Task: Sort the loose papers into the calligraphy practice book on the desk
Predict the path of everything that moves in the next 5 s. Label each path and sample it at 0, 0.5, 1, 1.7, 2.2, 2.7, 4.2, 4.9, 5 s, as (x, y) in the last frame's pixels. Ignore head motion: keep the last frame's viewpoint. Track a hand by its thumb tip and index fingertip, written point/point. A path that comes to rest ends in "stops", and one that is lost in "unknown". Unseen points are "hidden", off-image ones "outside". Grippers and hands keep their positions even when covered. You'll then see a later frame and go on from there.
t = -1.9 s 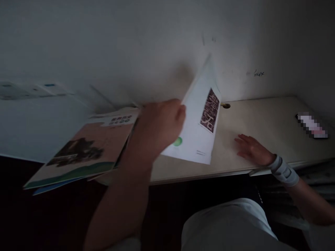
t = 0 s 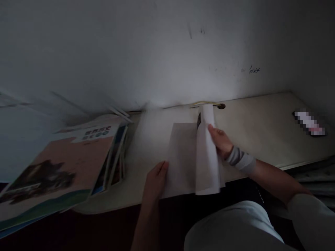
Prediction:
white calligraphy practice book: (196, 153) (214, 153) (213, 151) (206, 146) (207, 147) (207, 146) (212, 150) stops
left hand: (169, 163)/(171, 165) (203, 156)/(201, 140) (231, 156)/(227, 138) (248, 169)/(244, 150) (248, 166)/(244, 149) (251, 163)/(246, 145) (252, 148)/(245, 134) (248, 146)/(243, 127) (249, 146)/(243, 127)
right hand: (208, 124)/(208, 138) (245, 129)/(245, 125) (249, 137)/(250, 128) (254, 150)/(255, 139) (257, 147)/(253, 140) (260, 144)/(254, 138) (256, 141)/(255, 134) (245, 128)/(244, 119) (245, 128)/(244, 119)

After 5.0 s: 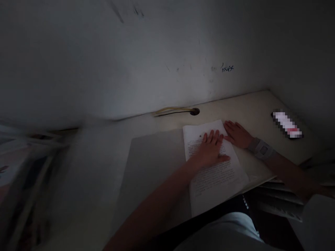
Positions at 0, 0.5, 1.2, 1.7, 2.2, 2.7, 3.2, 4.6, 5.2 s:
white calligraphy practice book: (186, 171) (190, 167) (194, 165) (195, 165) (192, 166) (195, 167) (198, 165) (202, 163) (204, 160)
left hand: (230, 159)/(222, 136) (229, 157)/(219, 135) (233, 156)/(223, 133) (196, 134)/(190, 122) (133, 160)/(133, 154) (143, 168)/(150, 162) (140, 166)/(140, 172) (222, 148)/(215, 133) (215, 138)/(209, 124)
right hand: (224, 138)/(223, 126) (224, 140)/(223, 127) (217, 142)/(219, 128) (221, 196)/(216, 166) (207, 202)/(198, 170) (205, 201)/(197, 171) (198, 181)/(201, 166) (238, 153)/(236, 137) (232, 136)/(229, 126)

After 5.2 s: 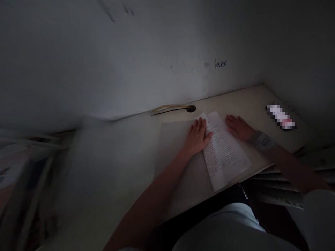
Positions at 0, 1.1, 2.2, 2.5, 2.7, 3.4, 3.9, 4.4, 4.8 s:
white calligraphy practice book: (202, 155) (200, 159) (207, 151) (209, 153) (219, 147) (217, 154) (217, 154) (214, 150) (213, 150)
left hand: (211, 133)/(205, 120) (224, 137)/(216, 123) (210, 113)/(206, 112) (202, 120)/(196, 124) (198, 132)/(200, 129) (189, 159)/(188, 146) (179, 176)/(175, 165) (186, 198)/(190, 183) (179, 159)/(184, 153)
right hand: (228, 130)/(225, 121) (224, 122)/(223, 114) (230, 159)/(225, 139) (235, 156)/(230, 142) (234, 140)/(233, 131) (214, 154)/(212, 139) (204, 154)/(205, 137) (195, 203)/(186, 183) (214, 209)/(203, 201)

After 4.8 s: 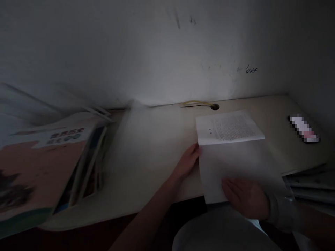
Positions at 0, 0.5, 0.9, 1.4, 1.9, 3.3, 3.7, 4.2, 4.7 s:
white calligraphy practice book: (233, 146) (229, 148) (226, 148) (225, 144) (227, 160) (227, 165) (225, 156) (247, 143) (244, 147)
clear plastic book cover: hidden hidden (236, 174) (234, 172) (228, 177) (227, 180) (217, 174) (215, 150) (217, 150)
left hand: (202, 148)/(205, 144) (200, 140)/(196, 134) (197, 135)/(196, 138) (198, 128)/(196, 127) (211, 140)/(213, 133) (225, 203)/(228, 202) (215, 205)/(222, 202) (155, 130)/(154, 131) (236, 163)/(232, 144)
right hand: (229, 199)/(219, 190) (231, 201)/(222, 192) (250, 128)/(248, 125) (250, 118)/(253, 126) (250, 125)/(242, 120) (237, 191)/(230, 175) (234, 172)/(229, 168) (260, 131)/(259, 137) (262, 138)/(259, 139)

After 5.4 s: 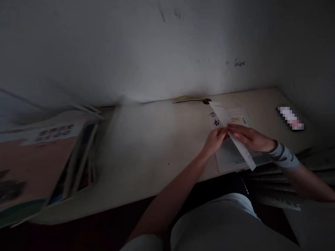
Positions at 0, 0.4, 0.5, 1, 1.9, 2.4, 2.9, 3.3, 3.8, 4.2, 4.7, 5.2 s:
white calligraphy practice book: (233, 138) (232, 139) (232, 139) (237, 138) (229, 142) (220, 141) (222, 140) (224, 140) (224, 141) (226, 140) stops
clear plastic book cover: hidden hidden hidden hidden (197, 149) (190, 150) (192, 147) (192, 148) (191, 148) stops
left hand: (228, 129)/(231, 135) (226, 129)/(224, 135) (225, 129)/(224, 135) (235, 122)/(237, 132) (198, 144)/(186, 131) (191, 143)/(188, 131) (193, 143)/(191, 133) (194, 143)/(192, 133) (189, 152)/(197, 148) (191, 165)/(201, 147) (189, 167)/(196, 156) (192, 167)/(180, 155)
right hand: (235, 137)/(225, 130) (230, 130)/(224, 119) (226, 128)/(223, 113) (219, 118)/(214, 111) (201, 140)/(198, 129) (201, 161)/(193, 145) (211, 169)/(205, 166) (205, 183)/(197, 173) (208, 192)/(197, 172) stops

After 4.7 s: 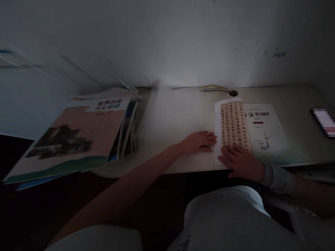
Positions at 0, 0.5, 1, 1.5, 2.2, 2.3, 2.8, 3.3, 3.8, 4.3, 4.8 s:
clear plastic book cover: (214, 134) (212, 134) (209, 130) (210, 131) (212, 134) (212, 134) (212, 136) (212, 134) (209, 137) stops
left hand: (211, 152)/(217, 144) (214, 153)/(204, 140) (206, 153)/(208, 147) (210, 152)/(209, 142) (211, 151)/(210, 146) (209, 149)/(210, 147) (214, 130)/(208, 118) (208, 123)/(210, 120) (214, 128)/(211, 119) (215, 129)/(212, 121) (216, 129)/(214, 120)
right hand: (229, 177)/(219, 159) (226, 178)/(218, 156) (221, 176)/(220, 153) (217, 193)/(215, 163) (231, 124)/(232, 113) (231, 124)/(231, 114) (227, 127)/(221, 116) (226, 135)/(219, 122) (215, 130)/(211, 116) (224, 166)/(217, 144) (219, 151)/(214, 133)

